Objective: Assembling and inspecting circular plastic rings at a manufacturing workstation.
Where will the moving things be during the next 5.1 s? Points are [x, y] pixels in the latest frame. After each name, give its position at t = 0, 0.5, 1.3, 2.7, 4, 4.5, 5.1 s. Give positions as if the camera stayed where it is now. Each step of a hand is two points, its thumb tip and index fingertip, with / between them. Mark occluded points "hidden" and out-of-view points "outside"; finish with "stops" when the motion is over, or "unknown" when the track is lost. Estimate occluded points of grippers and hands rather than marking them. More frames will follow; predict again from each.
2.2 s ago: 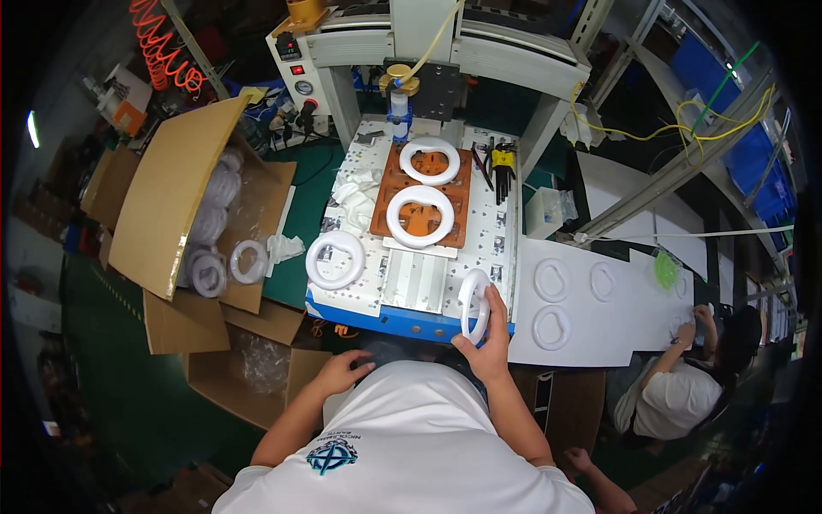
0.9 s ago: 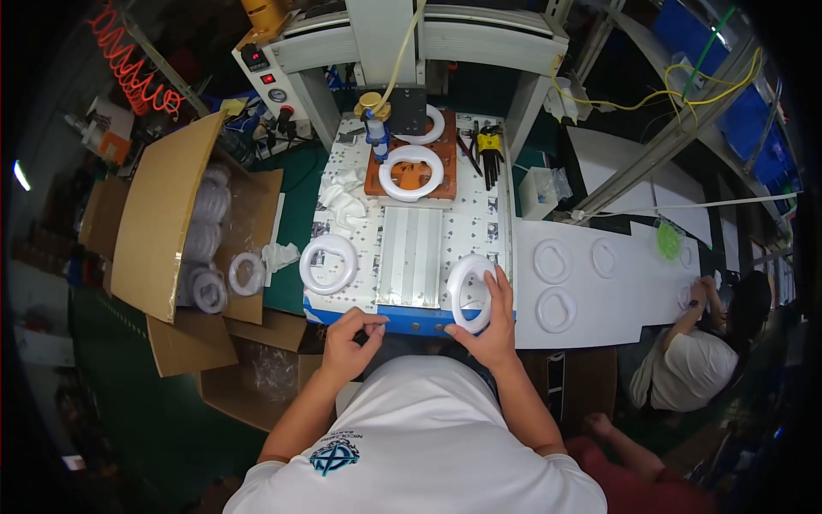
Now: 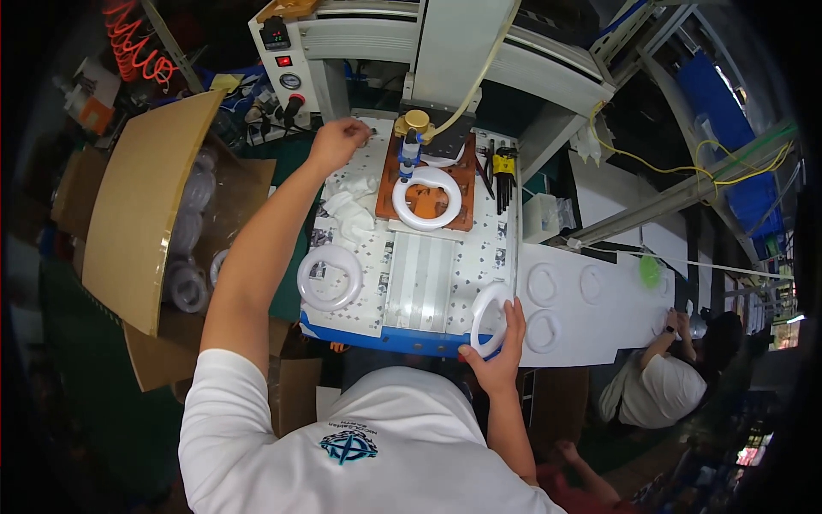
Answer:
white plastic ring: [441, 149] [441, 149] [425, 144] [438, 313] [560, 330] [517, 332] [526, 343]
white plastic ring: [491, 319] [488, 332] [491, 326] [521, 331] [554, 415] [553, 416] [568, 367]
left hand: [366, 134]/[364, 131] [421, 131]/[422, 118] [435, 138]/[441, 129] [402, 272]/[405, 234] [549, 303]/[550, 299] [527, 314]/[522, 316] [548, 318]/[544, 302]
right hand: [460, 347]/[510, 303] [458, 356]/[509, 319] [459, 349]/[510, 312] [492, 355]/[540, 312] [527, 420]/[566, 414] [528, 422]/[565, 418] [547, 380]/[577, 359]

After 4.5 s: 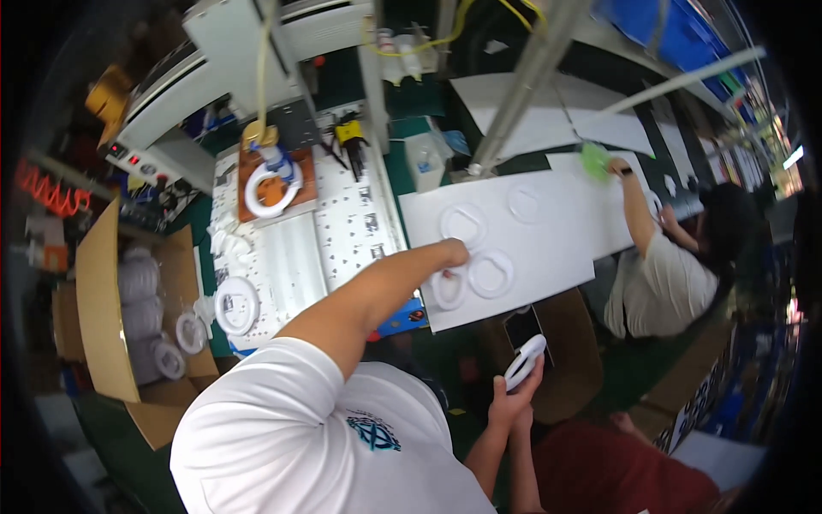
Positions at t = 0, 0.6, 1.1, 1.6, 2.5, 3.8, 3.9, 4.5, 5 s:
white plastic ring: [524, 362] [493, 311] [373, 221] [365, 188] [345, 205] [357, 190] [356, 192] [333, 177] [332, 174]
white plastic ring: [236, 305] [236, 305] [236, 305] [241, 303] [247, 315] [219, 333] [222, 345] [232, 350] [237, 344]
left hand: [465, 260]/[463, 264] [476, 258]/[470, 241] [259, 326]/[250, 305] [262, 326]/[252, 314] [261, 341]/[255, 332] [200, 350]/[205, 341] [204, 358]/[209, 352] [220, 363]/[225, 360] [232, 357]/[234, 349]
right hand: [496, 378]/[541, 360] [476, 332]/[516, 293] [383, 249]/[403, 189] [370, 216]/[394, 160] [355, 237]/[367, 176] [413, 171]/[381, 165] [399, 179]/[372, 176] [348, 203]/[358, 149] [346, 199]/[355, 148]

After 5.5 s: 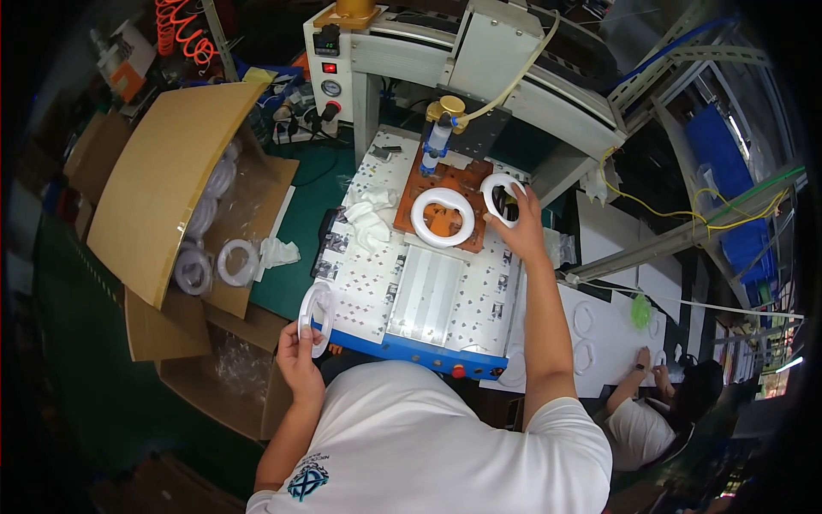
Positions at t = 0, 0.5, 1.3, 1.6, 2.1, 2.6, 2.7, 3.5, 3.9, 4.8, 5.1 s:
white plastic ring: [442, 217] [442, 217] [442, 217] [442, 217] [444, 302] [515, 323] [508, 327] [492, 331] stops
white plastic ring: [503, 200] [458, 183] [439, 210] [442, 220] stops
white plastic ring: [316, 319] [313, 320] [310, 318] [324, 313] [316, 308] [340, 297] [354, 299] [421, 304] [431, 268] [425, 280] [424, 284]
left hand: [304, 329]/[309, 325] [302, 329]/[306, 326] [302, 330]/[305, 324] [318, 329]/[319, 316] [310, 328]/[311, 317] [338, 324]/[336, 310] [352, 326]/[353, 312] [420, 343]/[438, 327] [388, 337]/[389, 311] [370, 351]/[368, 333] [376, 358]/[377, 341]
right hand: [487, 219]/[515, 186] [448, 212]/[465, 167] [434, 233]/[444, 195] [426, 306]/[435, 282] [417, 322]/[422, 306] [503, 342]/[508, 331] [497, 346]/[502, 333] [423, 339]/[450, 272] [427, 301]/[451, 243] [425, 320]/[443, 256] [440, 314]/[470, 247]

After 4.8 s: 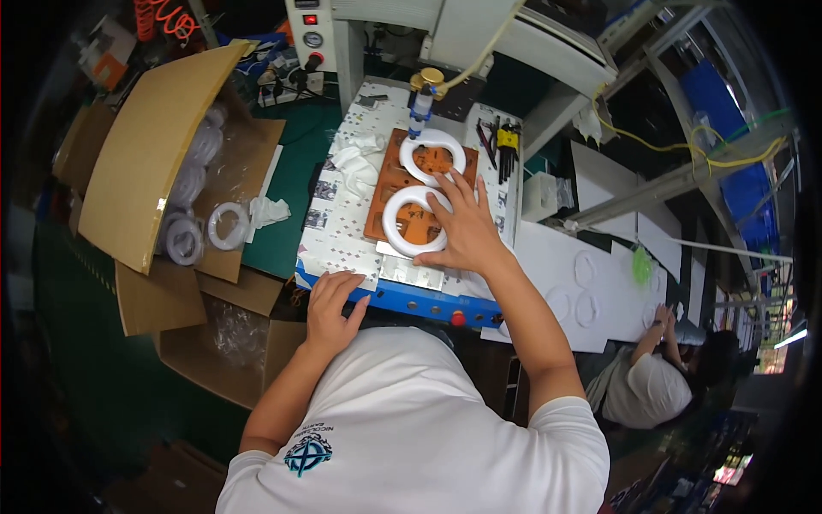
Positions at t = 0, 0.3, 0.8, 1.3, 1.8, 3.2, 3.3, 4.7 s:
white plastic ring: [490, 265] [490, 265] [498, 265] [525, 294] [504, 295] [543, 268] [542, 267] [586, 270]
left hand: [364, 298]/[361, 278] [371, 306]/[371, 287] [396, 299]/[401, 281] [456, 287]/[468, 276] [423, 286]/[434, 275] [451, 297]/[457, 289] [449, 297]/[455, 290] [447, 307]/[447, 296]
right hand: [420, 263]/[436, 196] [435, 255]/[462, 183] [470, 296]/[511, 244] [468, 337]/[536, 267] [486, 336]/[525, 262] [549, 276]/[547, 275] [546, 274]/[547, 275] [561, 302]/[573, 284]

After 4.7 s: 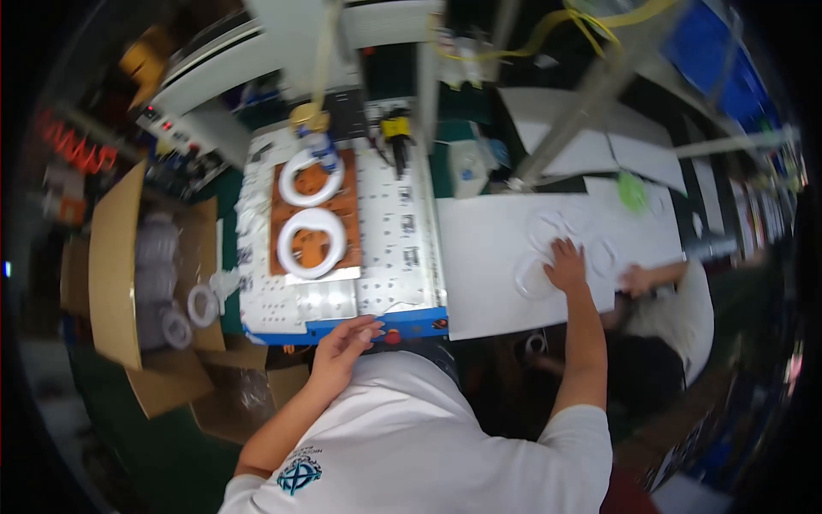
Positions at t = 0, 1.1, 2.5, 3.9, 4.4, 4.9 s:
white plastic ring: [202, 305] [221, 304] [241, 358] [294, 334] [305, 332] [281, 332]
white plastic ring: hidden hidden hidden hidden [325, 323] [346, 308]
clear plastic bag: hidden [229, 304] [242, 320] [245, 391] stops
left hand: [367, 333]/[373, 319] [218, 312]/[221, 323] [161, 395]/[162, 390] [259, 338]/[284, 327] [337, 373]/[330, 347] [304, 373]/[308, 342]
right hand: [547, 269]/[555, 245] [517, 272]/[522, 265] [289, 340]/[277, 314] [320, 310]/[315, 298] [313, 356]/[320, 271] [365, 318]/[339, 256]

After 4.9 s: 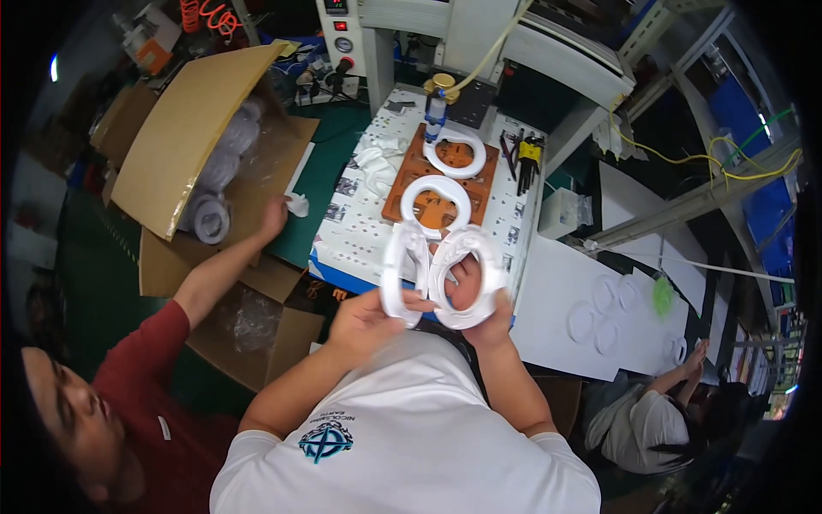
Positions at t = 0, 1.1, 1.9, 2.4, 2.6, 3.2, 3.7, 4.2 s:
white plastic ring: [405, 274] [338, 252] [334, 249] [339, 236] stops
white plastic ring: [465, 278] [493, 286] [487, 286] [483, 282] [480, 281] [409, 280] [415, 274] [426, 285]
left hand: [399, 323]/[412, 295] [341, 294]/[347, 275] [337, 287]/[343, 270] [341, 275]/[348, 256] [341, 276]/[347, 258] [382, 276]/[396, 263] [388, 267]/[403, 262] [397, 272]/[413, 270]
right hand: [496, 291]/[467, 232] [533, 301]/[496, 243] [520, 303]/[494, 245] [513, 301]/[492, 239] [510, 301]/[491, 240] [394, 324]/[413, 243] [407, 325]/[441, 240] [416, 336]/[444, 253]

